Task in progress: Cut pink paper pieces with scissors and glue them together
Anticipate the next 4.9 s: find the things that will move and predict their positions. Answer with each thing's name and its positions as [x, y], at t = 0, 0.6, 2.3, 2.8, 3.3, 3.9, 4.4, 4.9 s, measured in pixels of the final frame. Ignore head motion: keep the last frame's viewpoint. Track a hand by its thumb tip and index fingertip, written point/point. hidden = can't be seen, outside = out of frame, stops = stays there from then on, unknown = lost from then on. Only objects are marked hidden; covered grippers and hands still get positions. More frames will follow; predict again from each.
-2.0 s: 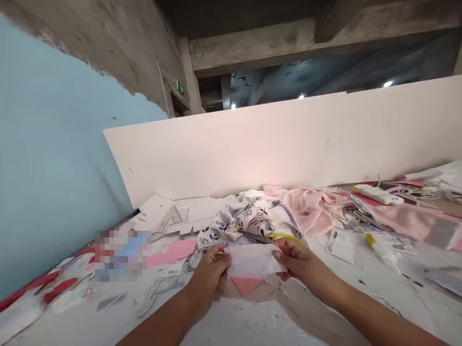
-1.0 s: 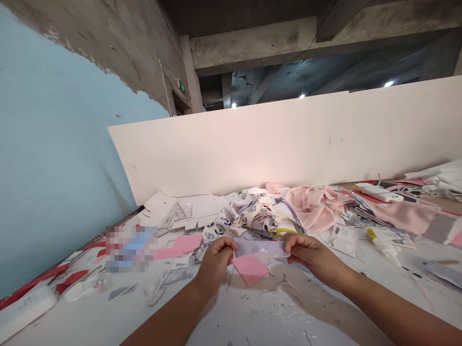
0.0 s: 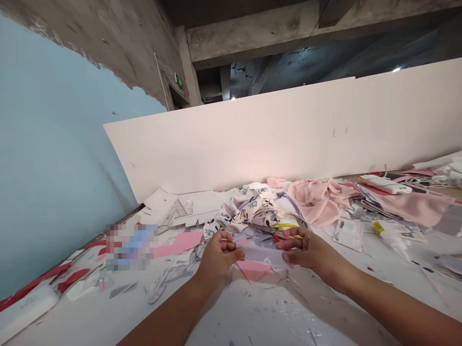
pale lavender paper piece: [263, 256] [266, 268] [269, 262] [273, 277] [273, 281] [273, 264] [268, 273] [267, 265]
left hand: [244, 249]/[231, 241] [247, 254]/[244, 249] [260, 232]/[263, 238] [260, 233]/[262, 237] [265, 233]/[264, 232] [250, 226]/[249, 235] [266, 263]/[260, 267] [262, 256]/[259, 257]
right hand: [285, 255]/[285, 237] [292, 280]/[278, 248] [273, 268]/[277, 274] [269, 270]/[277, 276] [267, 277]/[270, 278] [270, 258]/[267, 259] [266, 263]/[270, 270] [269, 257]/[269, 254]

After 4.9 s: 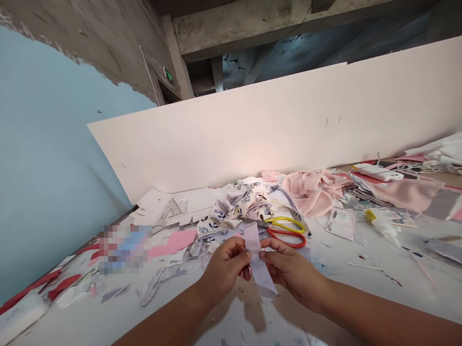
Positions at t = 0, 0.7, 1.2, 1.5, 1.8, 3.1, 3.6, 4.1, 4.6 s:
pale lavender paper piece: [258, 260] [262, 270] [257, 271] [253, 266] [254, 256] [255, 264] [253, 269] [255, 259] [254, 265]
left hand: [252, 252]/[250, 253] [249, 254]/[253, 257] [245, 255]/[249, 257] [253, 258]/[247, 252] [257, 262]/[250, 264] [250, 260]/[249, 257] [247, 260]/[251, 272] [252, 267]/[244, 257] [252, 270]/[248, 270]
right hand: [259, 252]/[260, 249] [263, 260]/[264, 252] [258, 259]/[259, 257] [256, 269]/[258, 256] [257, 260]/[258, 241] [260, 256]/[256, 254] [257, 259]/[256, 263] [254, 263]/[258, 266] [255, 266]/[261, 274]

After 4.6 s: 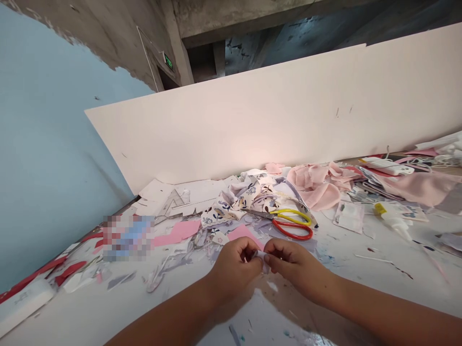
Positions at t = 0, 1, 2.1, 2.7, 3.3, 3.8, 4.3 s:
pale lavender paper piece: [262, 256] [264, 254] [261, 249] [249, 239] [241, 232] [241, 235] [245, 238]
red and yellow handled scissors: [281, 220] [281, 220] [281, 220] [278, 219] hidden hidden [291, 243]
left hand: [260, 260]/[256, 260] [259, 256]/[260, 262] [264, 245]/[256, 252] [251, 238]/[249, 241] [241, 230]/[239, 232] [243, 232]/[241, 236] [246, 236]/[243, 239]
right hand: [264, 257]/[269, 265] [265, 260]/[270, 261] [265, 242]/[270, 253] [293, 229]/[293, 229] unknown

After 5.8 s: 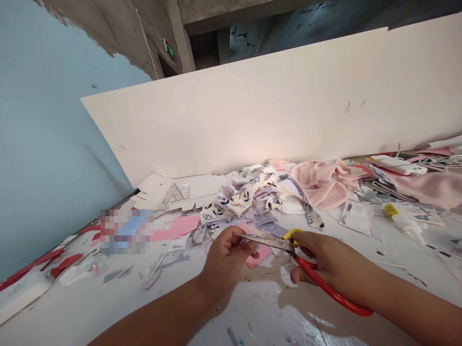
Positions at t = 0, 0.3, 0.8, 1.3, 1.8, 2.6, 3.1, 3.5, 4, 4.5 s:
pale lavender paper piece: [249, 241] [249, 242] [249, 242] [248, 241] [248, 242] [259, 247] [260, 257] [260, 253] [260, 251] [249, 236]
red and yellow handled scissors: [295, 253] [295, 253] [294, 253] [295, 252] [295, 253] [287, 230] [276, 229] [277, 226] [281, 230] [294, 232]
left hand: [254, 242]/[249, 243] [255, 242]/[249, 242] [254, 242]/[250, 243] [254, 239]/[249, 241] [252, 238]/[249, 241] [262, 249]/[251, 252] [260, 255]/[258, 254] [259, 248]/[256, 254] [260, 250]/[252, 252] [247, 234]/[244, 238]
right hand: [296, 271]/[299, 259] [294, 270]/[299, 261] [296, 266]/[299, 259] [291, 264]/[302, 260] [290, 265]/[309, 263] [268, 254]/[278, 253] [272, 258]/[276, 250] [271, 250]/[279, 244] [269, 250]/[278, 245] [289, 267]/[294, 238]

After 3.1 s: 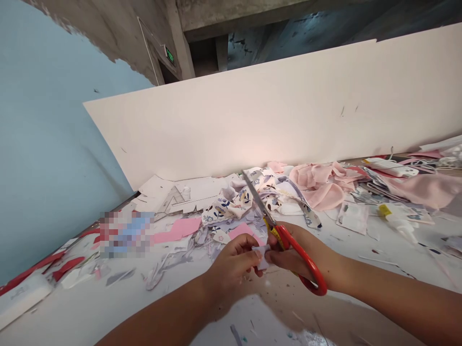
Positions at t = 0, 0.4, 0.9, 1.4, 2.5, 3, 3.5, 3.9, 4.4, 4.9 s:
pale lavender paper piece: [261, 256] [262, 251] [261, 250] [251, 236] [251, 239] stops
red and yellow handled scissors: [276, 229] [277, 225] [281, 229] [293, 231] [296, 250] stops
left hand: [261, 253]/[259, 253] [260, 247]/[257, 253] [261, 249]/[254, 251] [248, 234]/[245, 237] [250, 234]/[246, 239] stops
right hand: [273, 256]/[276, 249] [271, 249]/[279, 243] [270, 248]/[278, 244] [289, 265]/[293, 237] [306, 291]/[307, 263] [303, 288]/[307, 264] [309, 272]/[305, 268] [304, 272]/[305, 266] [304, 270]/[309, 266] [301, 270]/[313, 269]

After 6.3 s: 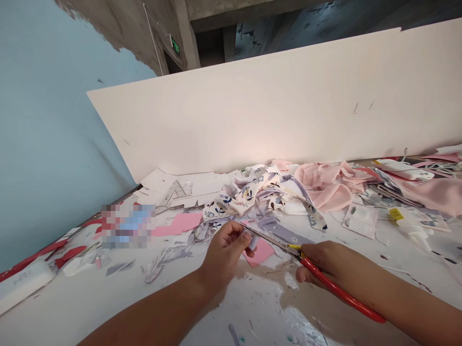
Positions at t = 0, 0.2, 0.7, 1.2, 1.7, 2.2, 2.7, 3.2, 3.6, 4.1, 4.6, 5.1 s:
pale lavender paper piece: [250, 238] [250, 238] [251, 242] [254, 244] [255, 244] [254, 239] [265, 253] [266, 245] [262, 242] [272, 252] [262, 244] [257, 245]
red and yellow handled scissors: [300, 255] [300, 255] [298, 256] [297, 257] [297, 258] [299, 236] [300, 239] [320, 241] stops
left hand: [251, 231]/[247, 240] [250, 231]/[246, 239] [251, 235]/[248, 241] [255, 239]/[251, 244] [254, 238]/[250, 244] [251, 232]/[246, 232] [260, 245]/[256, 247] [257, 242]/[253, 247] [253, 234]/[248, 237] [266, 254]/[257, 243] [252, 231]/[252, 233] [241, 222]/[241, 230]
right hand: [301, 273]/[311, 284] [298, 270]/[311, 283] [298, 285]/[304, 268] [297, 276]/[308, 276] [299, 274]/[307, 281] [303, 243]/[316, 251] [295, 245]/[287, 219] [267, 250]/[278, 256] [272, 247]/[274, 235] [267, 258]/[290, 262] [277, 236]/[285, 240] [273, 264]/[279, 259]

